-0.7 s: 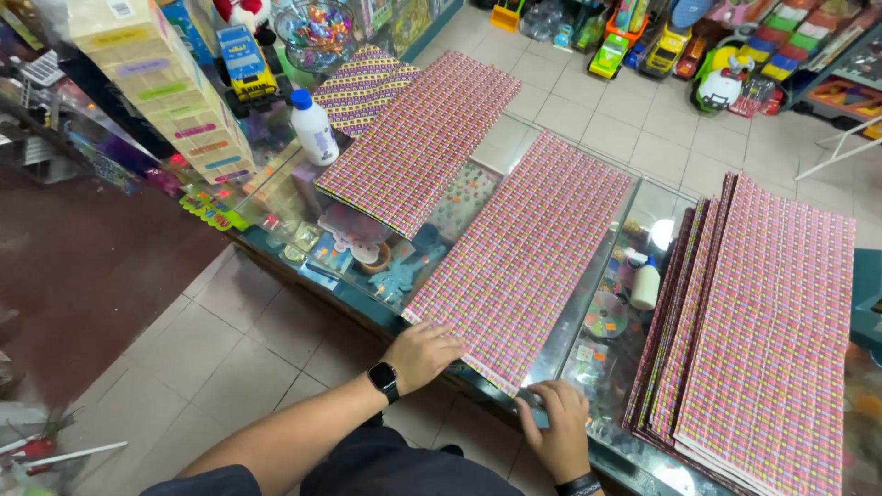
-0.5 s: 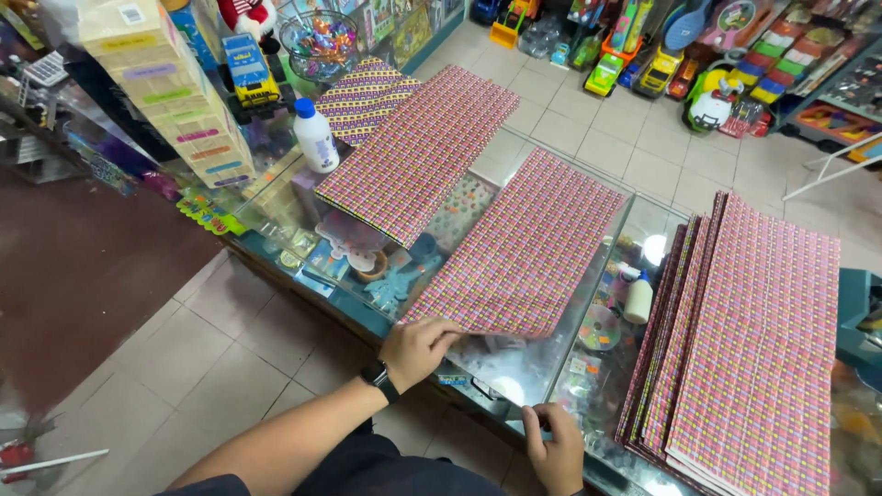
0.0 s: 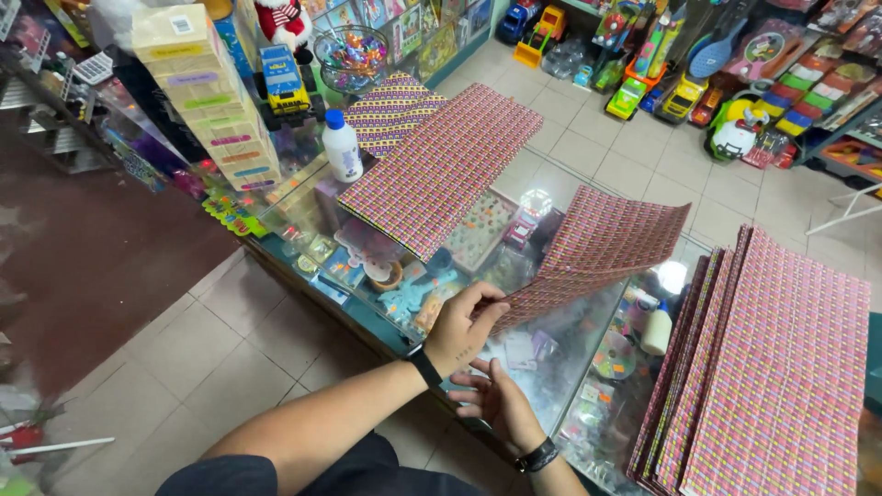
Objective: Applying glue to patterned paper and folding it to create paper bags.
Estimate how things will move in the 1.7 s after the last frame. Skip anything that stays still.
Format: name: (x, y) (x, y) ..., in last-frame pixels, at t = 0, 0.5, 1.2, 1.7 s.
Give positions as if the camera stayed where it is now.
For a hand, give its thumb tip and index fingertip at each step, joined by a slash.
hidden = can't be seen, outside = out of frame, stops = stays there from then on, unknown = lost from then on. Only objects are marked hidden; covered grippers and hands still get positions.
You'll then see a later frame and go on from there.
pink checkered paper bag: (595, 251) (535, 230) (447, 172) (426, 173)
left hand: (504, 303)/(505, 303) (459, 243)/(462, 246) (393, 209)/(398, 225) (362, 189)/(364, 196)
right hand: (496, 360)/(465, 361) (460, 297)/(444, 282) (453, 248)/(457, 252) (439, 238)/(453, 238)

